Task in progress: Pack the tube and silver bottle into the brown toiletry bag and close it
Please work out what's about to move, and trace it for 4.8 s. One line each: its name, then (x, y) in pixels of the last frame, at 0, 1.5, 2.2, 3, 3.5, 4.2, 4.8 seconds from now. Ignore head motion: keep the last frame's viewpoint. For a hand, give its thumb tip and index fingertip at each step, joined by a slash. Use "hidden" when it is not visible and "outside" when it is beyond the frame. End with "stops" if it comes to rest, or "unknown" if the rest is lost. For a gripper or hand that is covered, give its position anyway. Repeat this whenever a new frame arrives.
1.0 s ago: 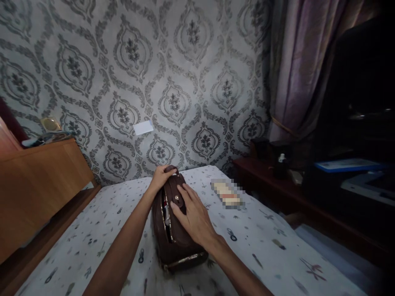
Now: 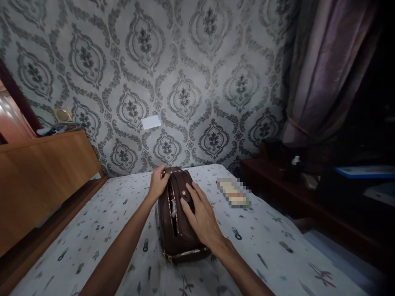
left hand: (169, 171)/(170, 172) (164, 176)/(167, 177) (169, 180)/(169, 183) (188, 173)/(184, 179) (186, 183)/(187, 179) (186, 182)/(186, 178) (189, 182)/(186, 186)
right hand: (183, 199)/(185, 184) (177, 212)/(183, 191) (186, 218)/(187, 194) (180, 224)/(181, 202) (179, 219)/(186, 195) (179, 219)/(184, 198) (176, 219)/(184, 199)

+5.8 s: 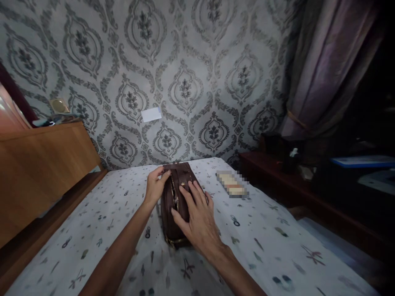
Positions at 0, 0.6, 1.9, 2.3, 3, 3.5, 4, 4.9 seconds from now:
left hand: (170, 171)/(169, 176) (178, 175)/(177, 173) (188, 181)/(190, 172) (192, 175)/(190, 175) (193, 171)/(187, 177) (172, 175)/(171, 179) (173, 183)/(169, 188) (188, 178)/(190, 176)
right hand: (176, 208)/(179, 188) (181, 209)/(183, 189) (188, 217)/(197, 189) (190, 213)/(190, 193) (188, 214)/(189, 193) (187, 214)/(177, 198) (186, 213)/(176, 199) (195, 216)/(193, 196)

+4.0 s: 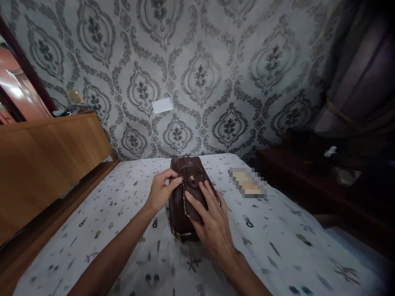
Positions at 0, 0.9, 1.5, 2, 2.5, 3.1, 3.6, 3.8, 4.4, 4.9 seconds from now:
left hand: (183, 177)/(179, 182) (200, 173)/(202, 171) (199, 174)/(201, 171) (200, 174)/(202, 172) (202, 171)/(197, 174) (206, 183)/(204, 181) (182, 179)/(181, 177) (180, 179)/(180, 179) (200, 181)/(197, 173) (207, 175)/(202, 178)
right hand: (195, 209)/(185, 193) (205, 212)/(204, 193) (213, 212)/(209, 190) (215, 210)/(211, 189) (214, 209)/(212, 186) (216, 209)/(213, 184) (204, 217)/(197, 193) (206, 214)/(196, 194) (212, 214)/(200, 196) (211, 205)/(214, 180)

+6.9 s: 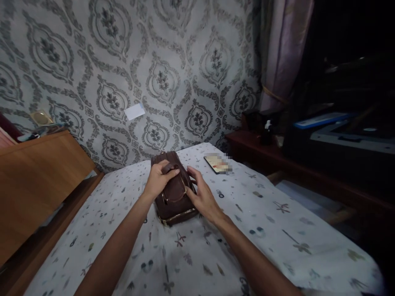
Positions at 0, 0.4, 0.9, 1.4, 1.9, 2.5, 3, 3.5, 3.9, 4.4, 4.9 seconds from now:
left hand: (180, 169)/(174, 174) (179, 169)/(174, 172) (179, 169)/(174, 174) (176, 177)/(178, 173) (177, 174)/(178, 173) (180, 174)/(179, 172) (159, 174)/(159, 172) (156, 171)/(157, 178) (155, 169)/(155, 176) (157, 180)/(160, 185) (174, 179)/(175, 170)
right hand: (186, 184)/(185, 169) (184, 199)/(184, 205) (191, 195)/(190, 199) (189, 190)/(187, 191) (193, 193)/(184, 185) (183, 197)/(179, 188) (181, 198)/(175, 190) (174, 196)/(161, 190) (172, 197)/(160, 192) (172, 197)/(161, 192) (183, 194)/(178, 188)

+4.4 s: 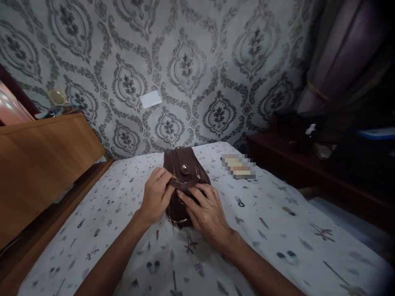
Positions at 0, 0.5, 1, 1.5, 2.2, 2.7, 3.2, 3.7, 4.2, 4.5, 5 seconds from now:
left hand: (175, 178)/(178, 184) (195, 180)/(197, 169) (202, 173)/(196, 181) (203, 176)/(198, 184) (189, 187)/(184, 169) (173, 177)/(174, 180) (173, 185)/(175, 180) (174, 188)/(179, 178) (171, 189)/(179, 185) (172, 197)/(180, 192) (199, 187)/(200, 173)
right hand: (189, 200)/(177, 192) (203, 199)/(198, 190) (205, 193)/(206, 175) (200, 192)/(209, 173) (199, 193)/(208, 173) (188, 194)/(208, 172) (180, 191)/(206, 169) (182, 192)/(206, 170) (184, 191)/(206, 170) (185, 192)/(206, 170) (206, 188)/(205, 170)

